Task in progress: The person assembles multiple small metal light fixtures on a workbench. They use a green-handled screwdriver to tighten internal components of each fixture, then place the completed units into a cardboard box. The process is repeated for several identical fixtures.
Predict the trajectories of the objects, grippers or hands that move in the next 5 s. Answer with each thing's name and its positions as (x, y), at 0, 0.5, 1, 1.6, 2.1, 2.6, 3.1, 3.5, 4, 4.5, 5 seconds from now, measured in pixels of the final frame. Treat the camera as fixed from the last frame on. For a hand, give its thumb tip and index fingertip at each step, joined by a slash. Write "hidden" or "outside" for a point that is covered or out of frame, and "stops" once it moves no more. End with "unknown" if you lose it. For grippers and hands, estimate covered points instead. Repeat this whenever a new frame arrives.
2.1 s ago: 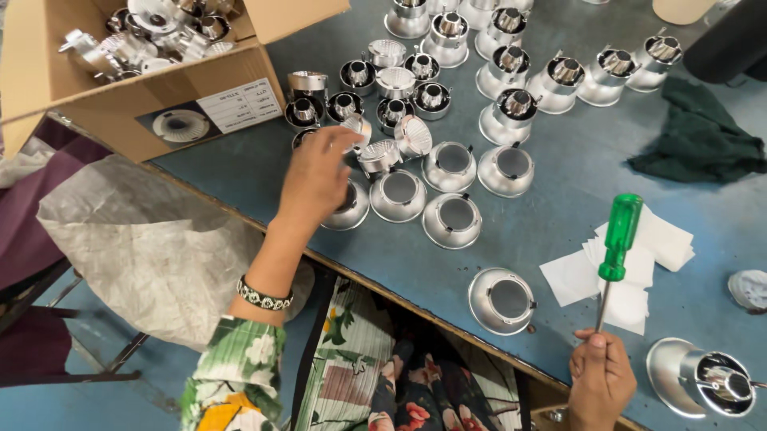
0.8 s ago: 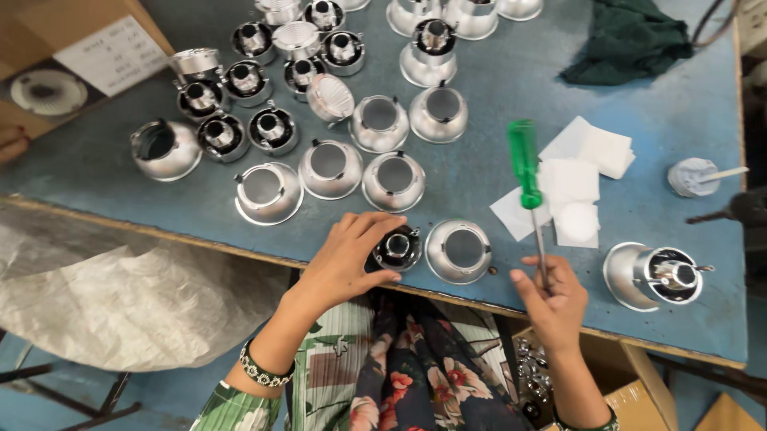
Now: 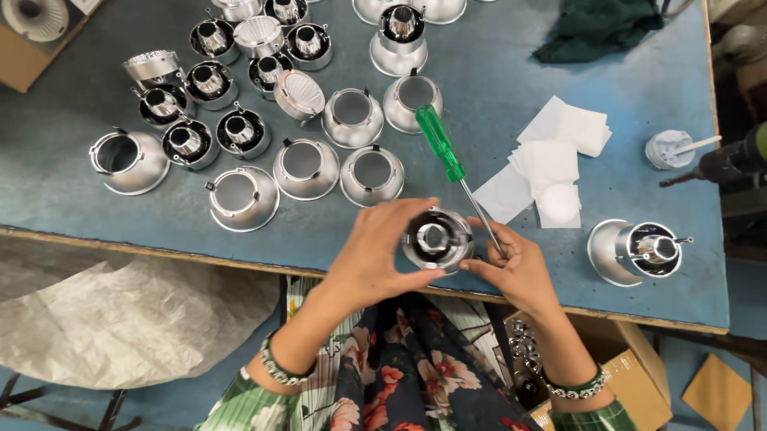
green-handled screwdriver: (459, 178) (460, 183) (459, 183) (460, 189) (506, 174) (510, 221) (591, 267) (522, 261) (494, 261) (609, 242) (502, 235)
chrome reflector insert: (435, 237) (451, 236) (451, 234) (448, 234) (450, 239) (445, 233) (444, 238) (444, 242) (440, 241) (559, 269) (568, 262)
silver cone housing: (443, 245) (450, 241) (449, 239) (446, 239) (443, 235) (439, 242) (439, 246) (442, 250) (437, 248) (543, 282) (538, 264)
left hand: (434, 272)/(428, 200) (457, 271)/(456, 197) (468, 288)/(459, 190) (468, 260)/(457, 204) (467, 263)/(458, 212) (458, 275)/(446, 192) (451, 280)/(440, 195) (450, 281)/(441, 198) (447, 280)/(439, 202) (556, 314)/(566, 233) (375, 204)/(369, 132)
right hand: (464, 270)/(470, 220) (468, 268)/(472, 222) (467, 269)/(473, 221) (474, 277)/(481, 215) (498, 252)/(494, 223) (542, 288)/(531, 267) (595, 316)/(593, 290) (582, 314)/(575, 289) (547, 317)/(543, 292) (590, 319)/(576, 298) (507, 298)/(496, 279)

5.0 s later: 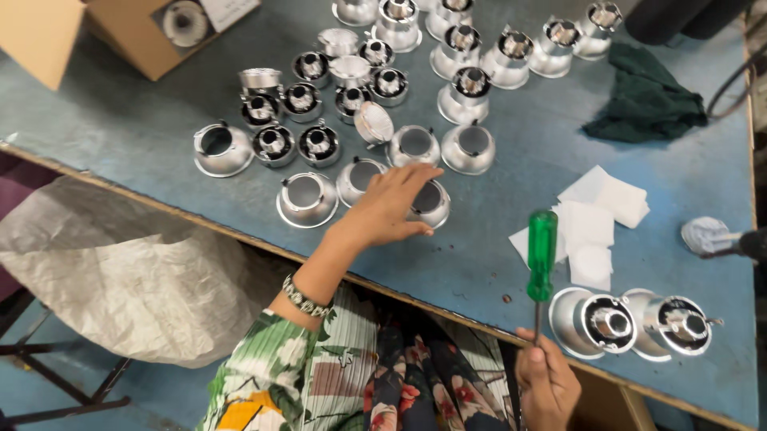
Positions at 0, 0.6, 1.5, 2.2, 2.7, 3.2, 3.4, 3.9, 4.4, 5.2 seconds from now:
green-handled screwdriver: (539, 291) (505, 231) (511, 223) (489, 204) (499, 210) (492, 210) (494, 212) (490, 216) (494, 215) (502, 219)
chrome reflector insert: (373, 122) (373, 122) (388, 139) (396, 242) (470, 244) (466, 243) (467, 243) (465, 243) (465, 242) (464, 248)
silver cone housing: (425, 202) (454, 247) (455, 246) (455, 246) (461, 254) (461, 253) (461, 254) stops
left hand: (431, 234)/(442, 171) (480, 250)/(460, 205) (391, 164)/(390, 133) (410, 272)/(407, 212) (472, 280)/(485, 213) (478, 285)/(482, 209) (476, 283)/(483, 210) (473, 275)/(481, 217) (469, 290)/(481, 209) (479, 275)/(480, 225)
right hand: (537, 352)/(526, 332) (502, 297)/(496, 279) (490, 290)/(495, 270) (483, 273)/(490, 243) (487, 283)/(490, 253) (486, 284)/(488, 254) (486, 285)/(488, 255) (484, 287)/(488, 257) (485, 284)/(488, 254) (492, 283)/(490, 260)

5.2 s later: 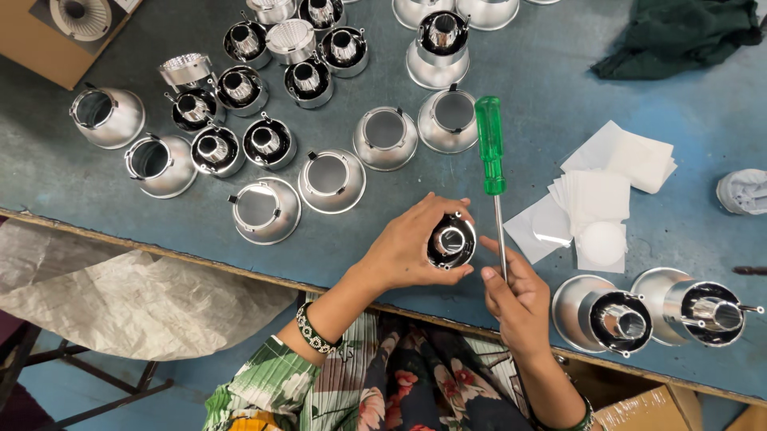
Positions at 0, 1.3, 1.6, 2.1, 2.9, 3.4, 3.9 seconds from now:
green-handled screwdriver: (495, 192) (472, 184) (471, 184) (465, 185) (470, 188) (610, 277) (585, 318)
chrome reflector insert: (449, 241) (445, 241) (449, 242) (449, 243) (456, 249) (437, 240) (433, 253)
silver cone housing: (447, 247) (450, 247) (451, 248) (450, 249) (457, 256) (435, 244) (422, 253)
left hand: (469, 272)/(465, 212) (467, 289)/(466, 211) (469, 288)/(469, 213) (468, 282)/(467, 215) (466, 276)/(466, 222) (449, 281)/(433, 194) (439, 291)/(416, 207)
right hand: (487, 271)/(484, 241) (462, 273)/(476, 228) (459, 275)/(474, 228) (460, 277)/(471, 232) (464, 284)/(475, 229) (598, 369)/(593, 335) (580, 361)/(579, 333)

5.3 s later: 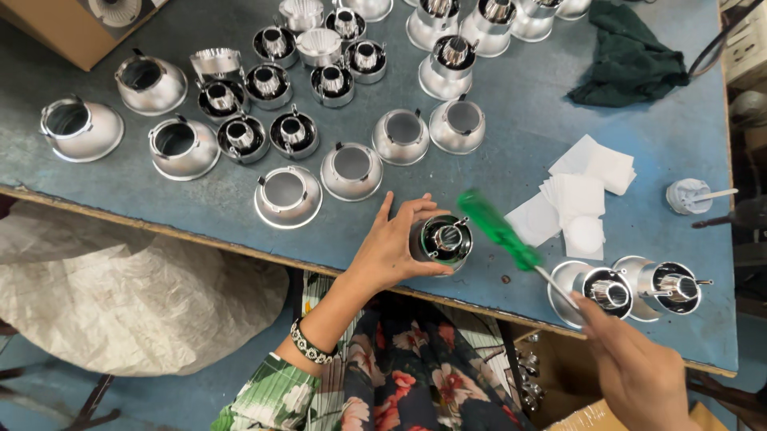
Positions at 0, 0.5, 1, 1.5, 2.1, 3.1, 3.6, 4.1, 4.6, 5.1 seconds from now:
green-handled screwdriver: (527, 259) (489, 264) (519, 270) (538, 282) (515, 278) (473, 209) stops
chrome reflector insert: (606, 293) (606, 293) (606, 293) (606, 293) (606, 293) (606, 293) (615, 287) (623, 310) (683, 366) hidden
silver cone housing: (572, 291) (572, 291) (572, 291) (572, 291) (572, 291) (572, 291) (590, 287) (594, 315) (639, 353) hidden
chrome reflector insert: (446, 238) (444, 237) (449, 237) (456, 248) (459, 248) (464, 241) (494, 262) (578, 250) (683, 330) hidden
silver cone housing: (434, 243) (433, 243) (438, 242) (450, 254) (455, 255) (476, 249) (504, 270) (570, 255) (641, 295) hidden
assembled metal light fixture: (660, 287) (660, 287) (660, 287) (660, 287) (660, 287) (660, 287) (655, 270) (631, 253) (707, 301) hidden
left hand: (449, 275)/(430, 207) (449, 274)/(433, 209) (449, 277)/(434, 187) (471, 281)/(452, 222) (472, 278)/(455, 219) (475, 276)/(462, 212) (504, 299)/(495, 231) (564, 287)/(589, 212) (651, 318)/(691, 234) (636, 330)/(666, 299)
right hand: (583, 328)/(575, 295) (568, 334)/(547, 300) (567, 330)/(561, 300) (566, 360)/(561, 334) (539, 349)/(534, 327) (623, 280)/(679, 234) (617, 288)/(639, 233) (627, 304)/(595, 254) (685, 362)/(697, 334) (533, 409)/(535, 392)

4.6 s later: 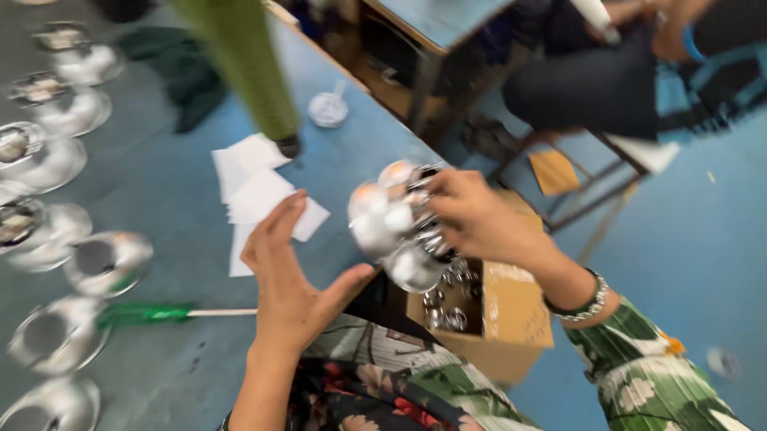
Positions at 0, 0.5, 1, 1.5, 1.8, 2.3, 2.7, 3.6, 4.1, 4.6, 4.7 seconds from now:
green-handled screwdriver: (192, 312) (192, 312) (192, 312) (192, 312) (192, 312) (192, 312) (186, 322) (259, 235) (257, 238) (267, 239) (273, 244)
silver cone housing: (108, 262) (108, 262) (108, 262) (108, 262) (108, 262) (108, 262) (108, 262) (98, 275) (215, 307) stops
assembled metal light fixture: (42, 232) (42, 232) (42, 232) (42, 232) (42, 232) (42, 232) (42, 232) (42, 232) (42, 232) (18, 183) (11, 160)
left hand: (367, 266)/(301, 202) (416, 234)/(401, 198) (430, 251)/(409, 215) (429, 251)/(406, 214) (422, 251)/(413, 230) outside (102, 381)/outside (146, 270)/(77, 241) (160, 260)/(76, 245) (55, 195)/outside (37, 169)/outside
right hand: (446, 228)/(428, 208) (478, 299)/(468, 286) (466, 291)/(463, 283) (473, 319)/(467, 313) (433, 294)/(427, 288) (359, 301)/(350, 288) (248, 323)/(237, 307) (310, 262)/(299, 255) (309, 265)/(298, 258) (324, 270)/(312, 265) (327, 272)/(317, 266)

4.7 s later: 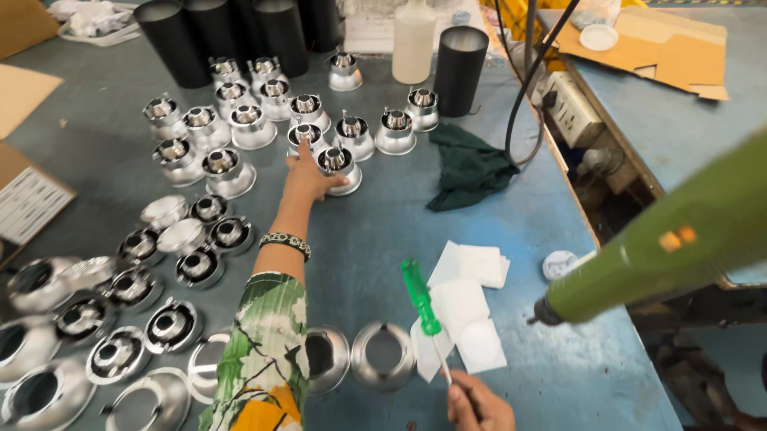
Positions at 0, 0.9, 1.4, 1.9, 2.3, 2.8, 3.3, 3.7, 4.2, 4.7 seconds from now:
green-handled screwdriver: (433, 330) (445, 318) (443, 328) (447, 314) (469, 314) (445, 334) (438, 344) (413, 342) stops
silver cone housing: (383, 354) (383, 354) (371, 383) (349, 428) (349, 428) (349, 428) (349, 428) outside (338, 430) (331, 412)
assembled metal light fixture: (338, 169) (345, 130) (345, 130) (345, 130) (345, 130) (345, 130) hidden hidden hidden hidden
chrome reflector insert: (182, 237) (182, 237) (182, 237) (191, 236) (257, 262) (376, 318) (360, 400) (335, 429) (354, 408) (351, 399)
left hand: (344, 181)/(298, 134) (368, 203)/(366, 176) (387, 392)/(400, 324) (245, 262)/(205, 229) (284, 262)/(263, 245) (392, 310)/(386, 287) (380, 385)/(370, 349) outside/(346, 370) (393, 426)/(366, 354) (393, 428)/(374, 353)
right hand: (454, 389)/(447, 375) (466, 381)/(460, 366) (458, 381)/(456, 362) (461, 367)/(461, 349) (464, 363)/(459, 353) (445, 378)/(439, 370) (439, 395)/(434, 382) (416, 395)/(416, 381) (406, 412)/(421, 393) (410, 413)/(419, 391)

